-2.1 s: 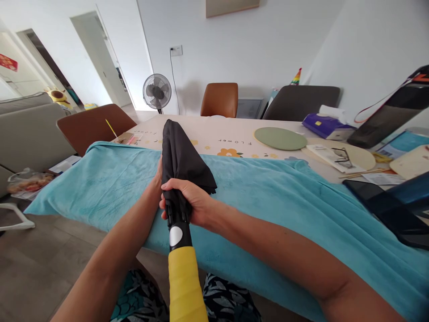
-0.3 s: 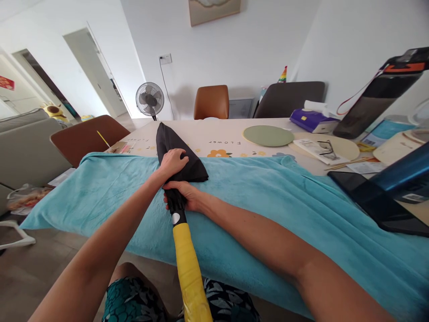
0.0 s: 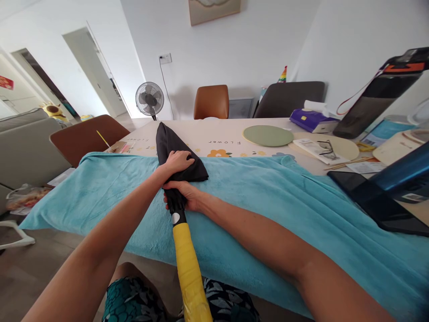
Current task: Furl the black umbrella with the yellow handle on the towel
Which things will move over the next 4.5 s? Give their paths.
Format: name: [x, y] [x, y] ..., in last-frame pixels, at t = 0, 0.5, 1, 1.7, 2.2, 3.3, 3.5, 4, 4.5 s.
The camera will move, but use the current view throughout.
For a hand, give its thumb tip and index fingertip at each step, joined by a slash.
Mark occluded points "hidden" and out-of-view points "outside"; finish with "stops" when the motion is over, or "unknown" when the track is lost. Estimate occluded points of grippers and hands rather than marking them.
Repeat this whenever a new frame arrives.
black umbrella with yellow handle: [175, 199] [174, 200] [175, 200] [179, 191] [179, 196] stops
left hand: [194, 159]/[193, 157] [179, 147]/[176, 142] [160, 155]/[162, 157] [163, 160]/[163, 156] [161, 153]/[163, 154] [188, 156]/[191, 149] [196, 165]/[204, 163] [194, 162]/[199, 159] [195, 154]/[198, 155]
right hand: [164, 188]/[165, 189] [163, 190]/[165, 190] [164, 188]/[166, 190] [166, 178]/[168, 181] [168, 183]/[168, 186] stops

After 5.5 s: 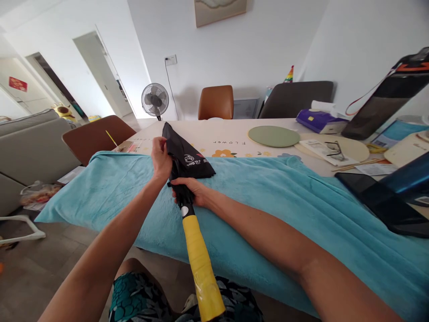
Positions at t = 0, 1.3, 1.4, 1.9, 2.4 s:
left hand: [168, 144]/[168, 143] [164, 166]/[161, 168] [163, 170]/[160, 172] [161, 175]/[163, 175] [153, 171]/[158, 166]

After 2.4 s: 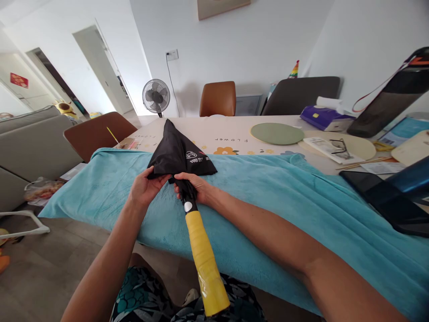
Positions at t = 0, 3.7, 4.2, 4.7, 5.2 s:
left hand: [154, 168]/[159, 163] [179, 153]/[191, 161] unknown

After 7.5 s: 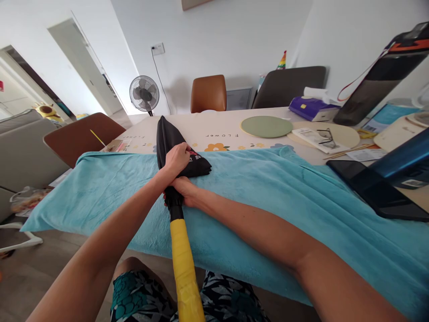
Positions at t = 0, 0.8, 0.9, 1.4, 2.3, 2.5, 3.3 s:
left hand: [186, 151]/[191, 151] [200, 152]/[201, 151] [199, 150]/[201, 148] [155, 147]/[155, 147] [128, 177]/[126, 177] [129, 179]/[133, 173] [157, 175]/[160, 170]
right hand: [163, 187]/[164, 184] [163, 184]/[163, 182] [163, 184]/[163, 183] [161, 184]/[164, 185] [163, 178]/[166, 182] stops

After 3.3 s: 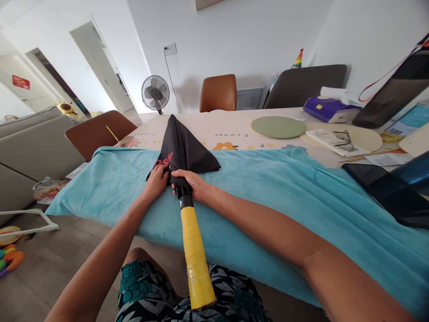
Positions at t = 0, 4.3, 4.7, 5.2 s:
left hand: [167, 170]/[170, 166] [173, 150]/[182, 158] [174, 151]/[180, 157] [168, 156]/[169, 157]

